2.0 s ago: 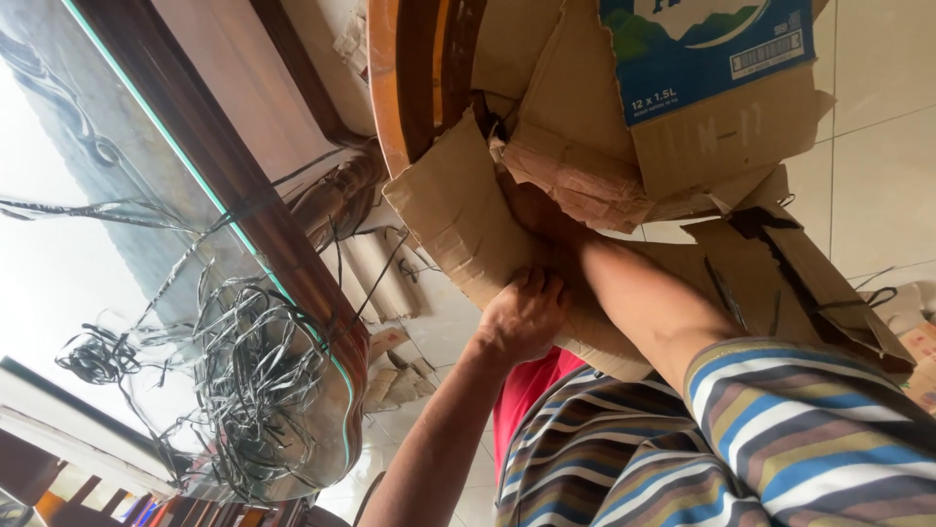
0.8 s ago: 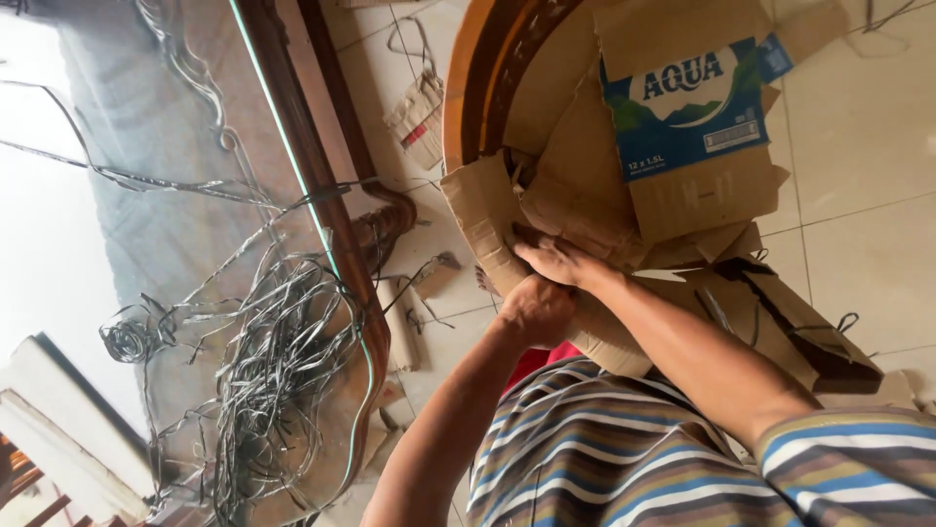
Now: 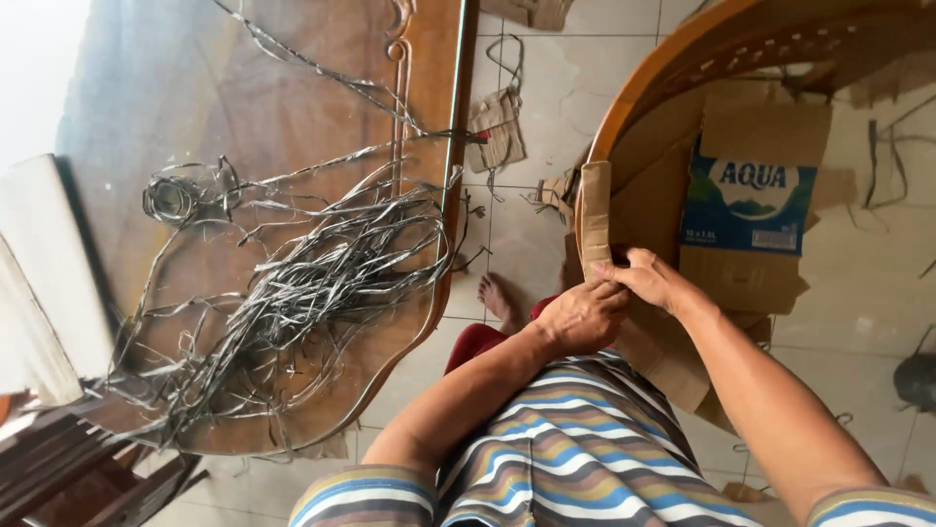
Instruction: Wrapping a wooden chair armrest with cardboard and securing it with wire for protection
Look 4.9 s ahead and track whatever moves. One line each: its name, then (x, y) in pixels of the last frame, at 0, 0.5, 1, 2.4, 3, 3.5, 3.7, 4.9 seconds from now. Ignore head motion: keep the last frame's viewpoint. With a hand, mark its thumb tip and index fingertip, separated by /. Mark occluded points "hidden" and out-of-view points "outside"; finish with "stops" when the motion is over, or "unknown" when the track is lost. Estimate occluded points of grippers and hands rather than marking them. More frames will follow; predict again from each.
brown cardboard strip: (597, 252) (602, 250) (601, 246) (608, 231) (611, 228) (602, 226) stops
length of gray plastic twine: (351, 83) (351, 83) (373, 105) (583, 220) (631, 253) (607, 247) stops
left hand: (616, 320)/(622, 314) (630, 301)/(628, 302) (628, 296)/(626, 299) (617, 302)/(634, 252) (615, 303)/(613, 239) (611, 306)/(614, 243) (615, 306)/(612, 245) (622, 309)/(617, 250)
right hand: (593, 265)/(621, 275) (526, 138)/(528, 111) (463, 137)/(464, 151) (732, 305)/(723, 312) (728, 270)/(726, 277) (607, 242)/(619, 237) (599, 255)/(608, 246) (627, 229)/(636, 238)

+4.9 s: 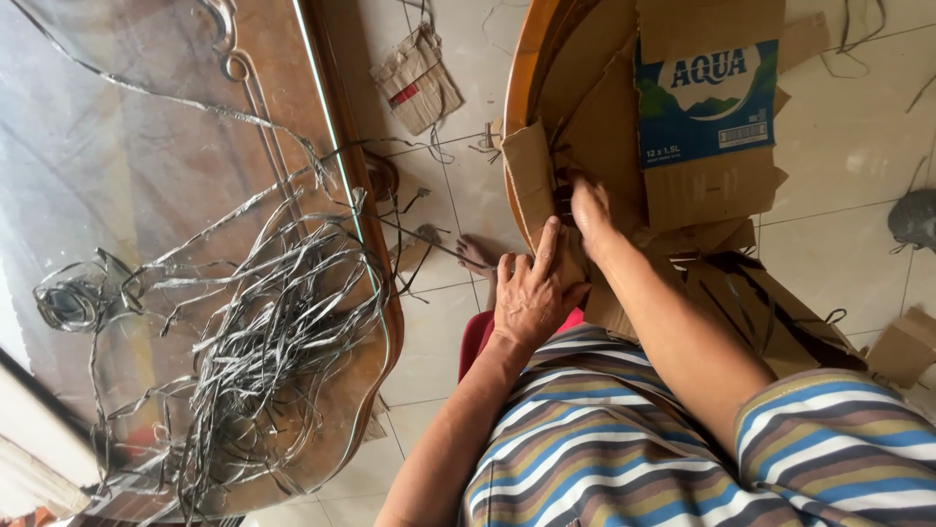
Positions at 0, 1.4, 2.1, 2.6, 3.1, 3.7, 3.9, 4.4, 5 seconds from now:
brown cardboard strip: (538, 205) (553, 229) (605, 254) (578, 246) (521, 206) (520, 203) (522, 194) (532, 217) (537, 196)
length of gray plastic twine: (562, 214) (593, 279) (557, 288) (525, 286) (519, 287) (515, 285) (520, 283) (507, 279) (542, 227)
left hand: (585, 286)/(563, 229) (574, 296)/(543, 263) (518, 227)/(518, 238) (494, 255)/(495, 273) (499, 263)/(503, 287) (502, 264)/(507, 287) (505, 264)/(509, 284) (486, 248)/(494, 274) (551, 227)/(539, 242)
right hand: (577, 182)/(592, 183) (532, 224)/(540, 227) (593, 265)/(600, 262) (541, 248)/(548, 242) (523, 226)/(537, 226) (496, 232)/(523, 243) (497, 221)/(530, 224) (519, 282)/(517, 252) (553, 220)/(540, 220)

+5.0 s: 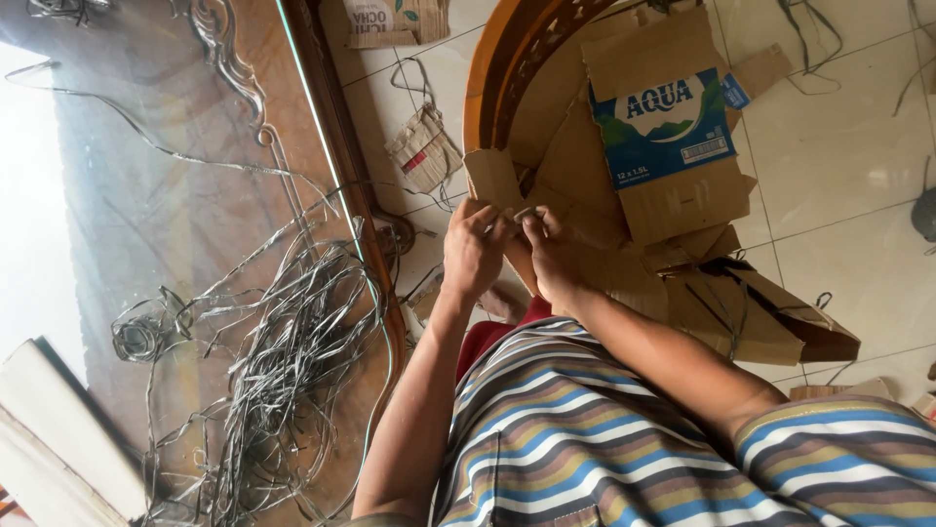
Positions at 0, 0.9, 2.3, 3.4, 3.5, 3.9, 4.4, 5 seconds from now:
brown cardboard strip: (502, 195) (496, 193) (495, 195) (495, 214) stops
length of gray plastic twine: (509, 220) (524, 196) (479, 219) (506, 244) (502, 243) (496, 242) (487, 242) (494, 247)
left hand: (509, 212)/(504, 228) (506, 212)/(509, 206) (509, 231)/(509, 228) (505, 247)/(501, 262) (504, 247)/(500, 261) (494, 242)/(496, 264) (491, 242)/(497, 266) (497, 246)/(504, 260)
right hand: (521, 216)/(513, 220) (528, 196)/(524, 209) (481, 226)/(487, 234) (521, 244)/(512, 223) (510, 241)/(506, 223) (505, 254)/(505, 243) (493, 238)/(496, 241) (499, 244)/(504, 250)

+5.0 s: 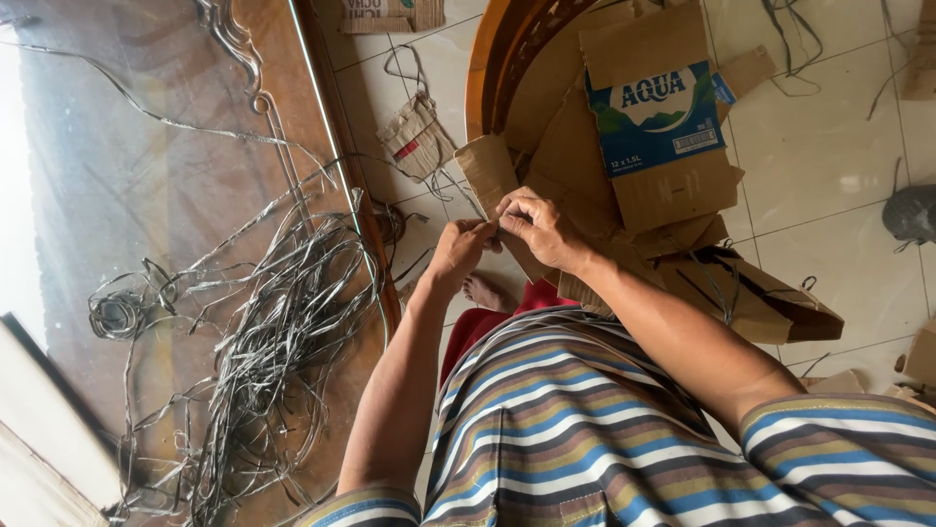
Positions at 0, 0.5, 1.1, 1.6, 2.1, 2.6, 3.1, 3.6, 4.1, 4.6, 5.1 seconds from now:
left hand: (497, 220)/(503, 237) (494, 235)/(494, 235) (494, 237)/(496, 232) (491, 238)/(492, 235) (481, 232)/(484, 233) (461, 213)/(472, 222) (457, 208)/(466, 219) (452, 207)/(463, 218) (489, 217)/(492, 210) (483, 216)/(486, 221) (475, 227)/(481, 229)
right hand: (499, 219)/(504, 226) (502, 232)/(507, 226) (504, 231)/(505, 226) (487, 218)/(499, 228) (519, 192)/(515, 206) (533, 170)/(528, 187) (511, 192)/(516, 195) (496, 196)/(497, 215) (501, 190)/(502, 204) (528, 173)/(538, 169) (488, 176)/(489, 181)

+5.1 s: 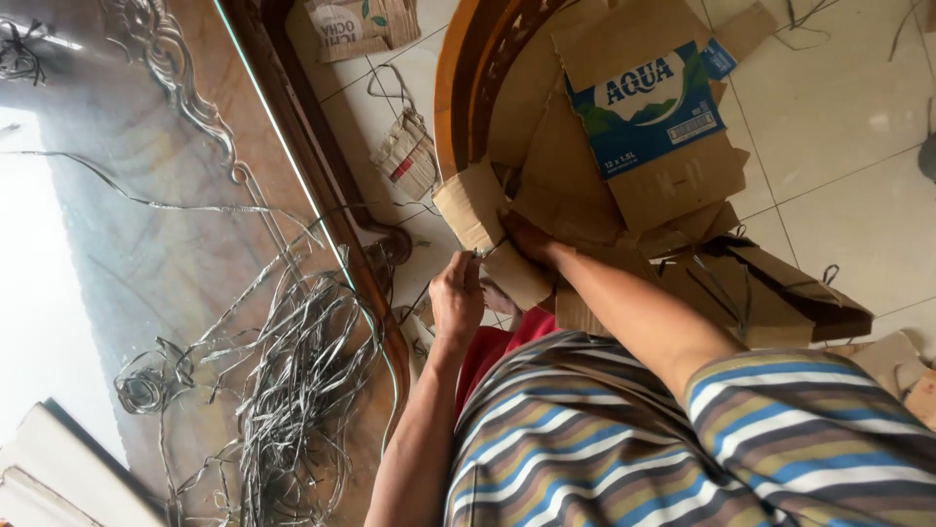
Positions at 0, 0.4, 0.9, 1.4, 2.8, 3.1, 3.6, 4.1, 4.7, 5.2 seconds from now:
length of gray plastic twine: (491, 247) (494, 248) (483, 262) (472, 262) (465, 257) (474, 255) (481, 252) (476, 249) (489, 258) (486, 264)
left hand: (472, 261)/(478, 263) (469, 266)/(473, 266) (468, 269)/(474, 270) (463, 270)/(468, 268) (440, 255)/(449, 250) (468, 246)/(470, 244) (481, 255)/(477, 247) (482, 255)/(481, 258) (483, 258)/(487, 262) (486, 271)/(488, 263)
right hand: (480, 201)/(484, 202) (488, 208)/(498, 215) (490, 261)/(484, 238) (476, 260)/(482, 260) (473, 262)/(485, 262) (473, 263)/(482, 260) (481, 260)/(494, 261) (471, 254)/(477, 249) (497, 270)/(496, 266) (495, 271)/(493, 269)

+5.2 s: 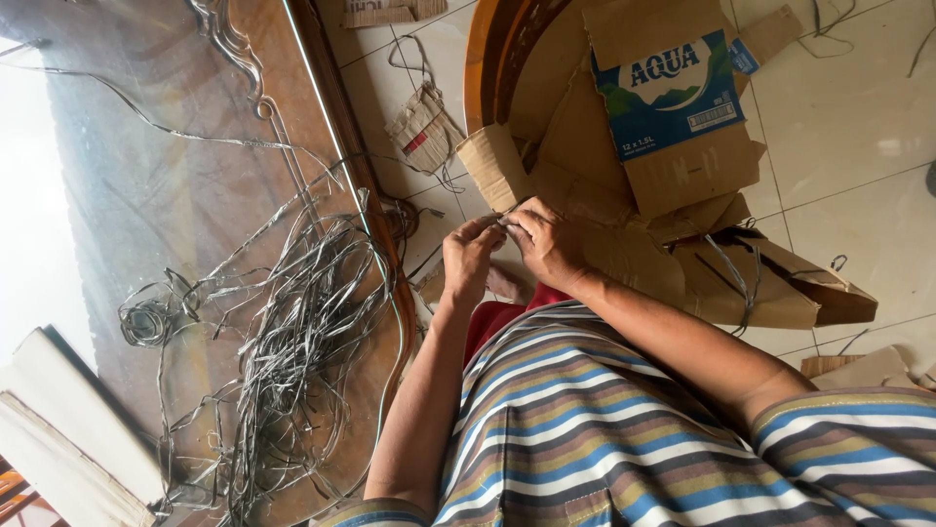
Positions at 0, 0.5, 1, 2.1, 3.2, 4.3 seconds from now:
left hand: (501, 226)/(503, 220) (498, 227)/(499, 216) (494, 228)/(496, 221) (489, 246)/(492, 236) (488, 240)/(493, 233) (540, 272)/(541, 276)
right hand: (509, 227)/(508, 226) (507, 226)/(504, 217) (492, 224)/(486, 222) (520, 175)/(522, 175) (510, 210)/(518, 210) (577, 292)/(597, 255)

